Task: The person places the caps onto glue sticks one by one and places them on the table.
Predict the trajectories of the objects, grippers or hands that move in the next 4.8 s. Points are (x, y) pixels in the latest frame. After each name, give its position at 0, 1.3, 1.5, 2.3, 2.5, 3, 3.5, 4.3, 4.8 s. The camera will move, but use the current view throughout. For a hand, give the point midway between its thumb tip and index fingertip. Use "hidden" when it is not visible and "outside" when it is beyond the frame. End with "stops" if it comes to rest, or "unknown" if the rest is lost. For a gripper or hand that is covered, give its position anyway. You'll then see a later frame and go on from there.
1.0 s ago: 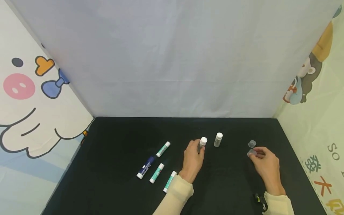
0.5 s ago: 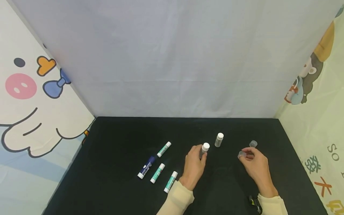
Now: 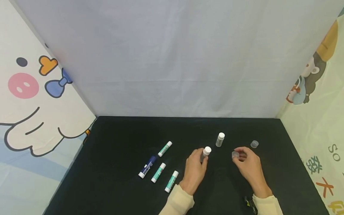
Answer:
white glue stick: (205, 153) (206, 159) (205, 159) (205, 160) (205, 160) (205, 160) (205, 161) stops
clear plastic cap: (235, 155) (221, 156) (220, 157) (217, 157) (216, 157) (215, 157) (214, 158) stops
left hand: (202, 151) (202, 156) (202, 157) (201, 157) (202, 157) (201, 157) (202, 158) stops
right hand: (229, 150) (215, 153) (214, 153) (209, 154) (209, 153) (207, 155) (207, 155) stops

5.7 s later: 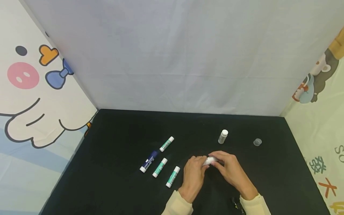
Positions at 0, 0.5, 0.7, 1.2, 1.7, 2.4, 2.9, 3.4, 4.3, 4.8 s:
white glue stick: (206, 162) (206, 163) (205, 163) (205, 162) (201, 159) (195, 155) (189, 153) (184, 151) (181, 149) (180, 149)
clear plastic cap: (213, 160) (211, 160) (211, 160) (211, 159) (207, 156) (200, 152) (194, 150) (189, 148) (185, 145) (184, 144)
left hand: (204, 160) (203, 161) (203, 161) (202, 159) (198, 156) (192, 153) (187, 151) (181, 149) (177, 148) (176, 148)
right hand: (206, 156) (205, 156) (205, 156) (205, 156) (201, 153) (194, 149) (189, 146) (184, 144) (181, 142) (180, 142)

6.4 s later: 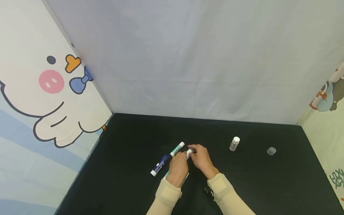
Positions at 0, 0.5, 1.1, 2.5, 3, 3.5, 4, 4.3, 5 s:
left hand: (181, 156) (186, 153) (194, 150) (204, 150) (208, 150) (211, 150) (214, 150) (215, 150) (220, 149)
right hand: (186, 147) (189, 147) (198, 148) (219, 154) (227, 155) (234, 156) (241, 156) (244, 155) (254, 155)

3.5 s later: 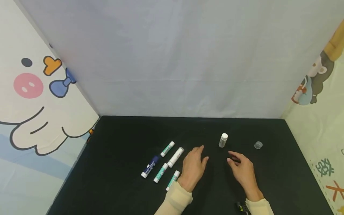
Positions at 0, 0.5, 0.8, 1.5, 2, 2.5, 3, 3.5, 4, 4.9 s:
left hand: (201, 148) (204, 148) (205, 148) (210, 147) (212, 146) (213, 143) (214, 141) (216, 140) (217, 140) (219, 138)
right hand: (224, 152) (230, 152) (233, 151) (242, 150) (248, 150) (252, 149) (256, 148) (258, 146) (258, 143) (252, 140)

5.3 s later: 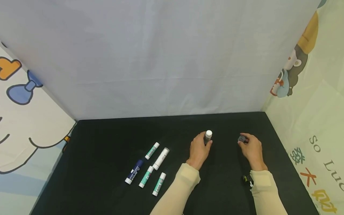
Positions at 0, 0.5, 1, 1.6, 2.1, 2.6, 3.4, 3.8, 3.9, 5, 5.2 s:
white glue stick: (207, 137) (208, 138) (208, 139) (208, 139) (207, 141) (204, 143) (201, 146) (199, 147) (198, 147) (195, 151) (195, 153)
clear plastic cap: (242, 139) (242, 141) (242, 142) (239, 142) (238, 141) (235, 141) (227, 141) (223, 142) (222, 142) (213, 143) (211, 144)
left hand: (205, 135) (205, 136) (206, 137) (205, 137) (204, 139) (201, 141) (198, 145) (196, 147) (195, 147) (191, 152) (191, 153)
right hand: (234, 136) (234, 138) (236, 138) (234, 138) (232, 138) (229, 138) (222, 137) (218, 138) (217, 138) (208, 139) (207, 140)

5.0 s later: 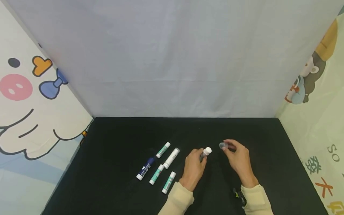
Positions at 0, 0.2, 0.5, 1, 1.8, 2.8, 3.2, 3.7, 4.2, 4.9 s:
white glue stick: (205, 153) (205, 154) (204, 155) (203, 155) (202, 157) (202, 158) (202, 160) (202, 160) stops
clear plastic cap: (224, 146) (222, 146) (220, 148) (217, 149) (213, 152) (210, 154) (210, 155) (209, 157) stops
left hand: (201, 154) (201, 154) (200, 155) (198, 155) (197, 156) (197, 157) (198, 157) (199, 159) (198, 160) (198, 162)
right hand: (219, 142) (217, 142) (215, 144) (212, 145) (208, 149) (205, 151) (204, 152) (204, 153) stops

